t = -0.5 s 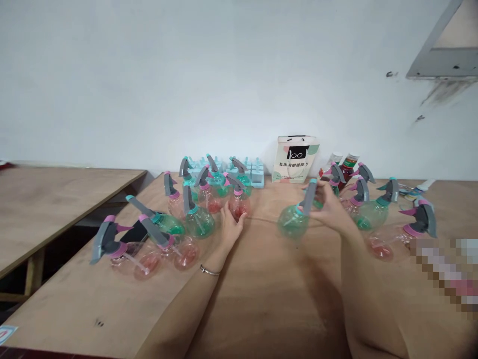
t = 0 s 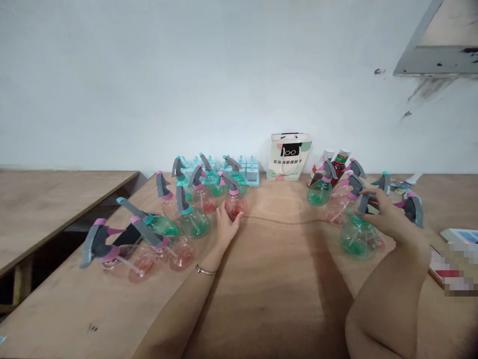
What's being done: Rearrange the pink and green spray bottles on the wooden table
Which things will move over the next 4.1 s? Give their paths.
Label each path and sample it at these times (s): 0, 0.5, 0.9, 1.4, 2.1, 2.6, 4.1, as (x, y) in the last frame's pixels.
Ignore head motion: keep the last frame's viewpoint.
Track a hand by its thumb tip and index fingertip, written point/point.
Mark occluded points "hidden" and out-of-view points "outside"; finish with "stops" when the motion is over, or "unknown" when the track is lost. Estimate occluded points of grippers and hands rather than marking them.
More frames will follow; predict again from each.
green spray bottle with teal and grey trigger: (325, 226) (355, 236) (361, 234) stops
pink spray bottle with pink and grey trigger: (235, 203) (235, 203) (236, 202) (249, 209) (275, 243) (291, 259) (288, 246)
green spray bottle with teal and grey trigger: (239, 182) (239, 182) (239, 182) (239, 182) (239, 182) (238, 182) (240, 225)
left hand: (241, 212)/(226, 199) (241, 212)/(226, 200) (241, 212)/(226, 200) (253, 222)/(241, 207) (244, 236)/(249, 218) (245, 184)/(231, 174) (246, 233)/(233, 214)

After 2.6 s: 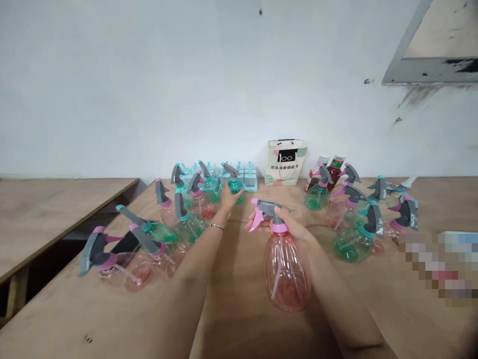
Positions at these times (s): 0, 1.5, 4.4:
pink spray bottle with pink and grey trigger: (286, 264) (284, 252) (380, 273)
green spray bottle with teal and grey trigger: (236, 188) (238, 231) (251, 242)
left hand: (243, 190)/(230, 181) (244, 239)/(231, 221) (257, 258)/(246, 228)
right hand: (274, 206)/(253, 216) (286, 197)/(271, 199) unknown

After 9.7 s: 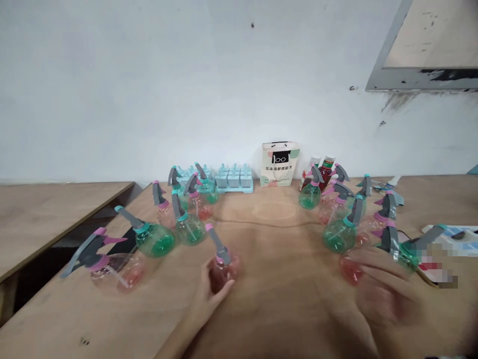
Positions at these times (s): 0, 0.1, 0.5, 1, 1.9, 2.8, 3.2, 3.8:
pink spray bottle with pink and grey trigger: (225, 267) (240, 265) (259, 242) (275, 246) (279, 249) (275, 247) (268, 235) (283, 204)
green spray bottle with teal and grey trigger: (189, 227) (189, 227) (189, 227) (189, 227) (226, 237) stops
left hand: (228, 279)/(218, 257) (242, 282)/(235, 255) (260, 258)/(254, 235) (186, 221)/(153, 217) (230, 240)/(224, 224) stops

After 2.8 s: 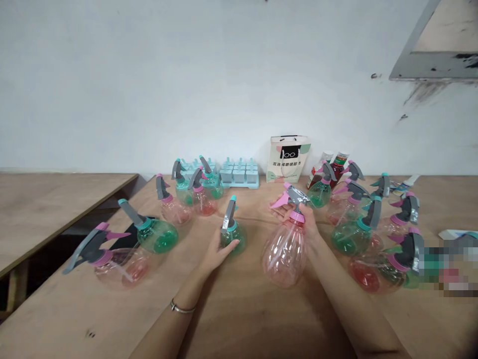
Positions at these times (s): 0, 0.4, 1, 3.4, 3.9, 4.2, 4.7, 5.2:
pink spray bottle with pink and grey trigger: (286, 250) (278, 236) (291, 202) (291, 191) stops
green spray bottle with teal and grey trigger: (232, 234) (233, 234) (234, 235) hidden (273, 260) (268, 258) (261, 254) (293, 213)
pink spray bottle with pink and grey trigger: (204, 199) (204, 199) (204, 199) (227, 222) stops
left hand: (236, 239)/(231, 221) (236, 239)/(231, 222) (237, 239)/(232, 223) (237, 228)/(223, 215) stops
right hand: (299, 202)/(284, 198) (279, 203)/(278, 196) (281, 207)/(299, 194) unknown

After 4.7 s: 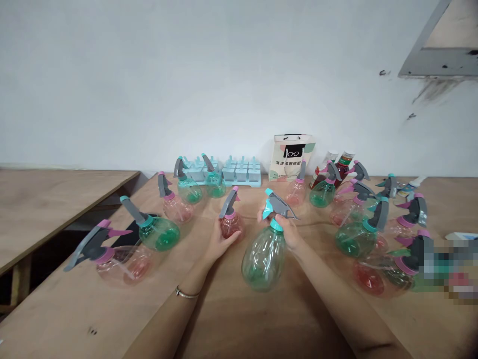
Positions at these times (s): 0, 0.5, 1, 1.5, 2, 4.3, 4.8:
green spray bottle with teal and grey trigger: (265, 254) (297, 213) (311, 210) (316, 210) (321, 211) (326, 214) (326, 214)
green spray bottle with teal and grey trigger: (214, 182) (214, 182) (214, 182) (214, 182) (214, 182) (234, 214) (234, 215)
left hand: (239, 231)/(227, 214) (238, 230)/(227, 214) (238, 230)/(227, 213) (238, 231)/(227, 214) (239, 231)/(227, 214) (239, 219)/(231, 202) (239, 219)/(232, 201)
right hand: (274, 212)/(261, 210) (300, 190)/(300, 185) (320, 190)/(323, 185) (325, 189)/(331, 184) (327, 190)/(347, 185) unknown

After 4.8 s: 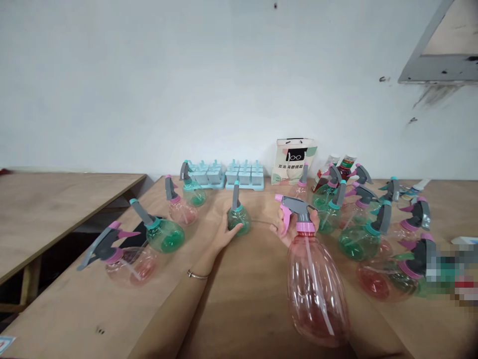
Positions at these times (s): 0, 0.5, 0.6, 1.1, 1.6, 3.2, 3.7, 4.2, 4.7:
pink spray bottle with pink and grey trigger: hidden (289, 278) (267, 250) (300, 210) stops
green spray bottle with teal and grey trigger: (238, 217) (238, 218) (238, 218) (239, 218) (240, 219) (270, 252) (269, 254) (269, 257) (263, 253)
pink spray bottle with pink and grey trigger: (131, 265) (131, 265) (131, 265) (131, 265) (131, 265) (187, 265) (231, 227) stops
left hand: (243, 222)/(236, 204) (242, 222)/(235, 205) (243, 222)/(235, 205) (243, 222)/(236, 203) (247, 227)/(237, 204) (197, 265)/(179, 250) (237, 234)/(227, 218) stops

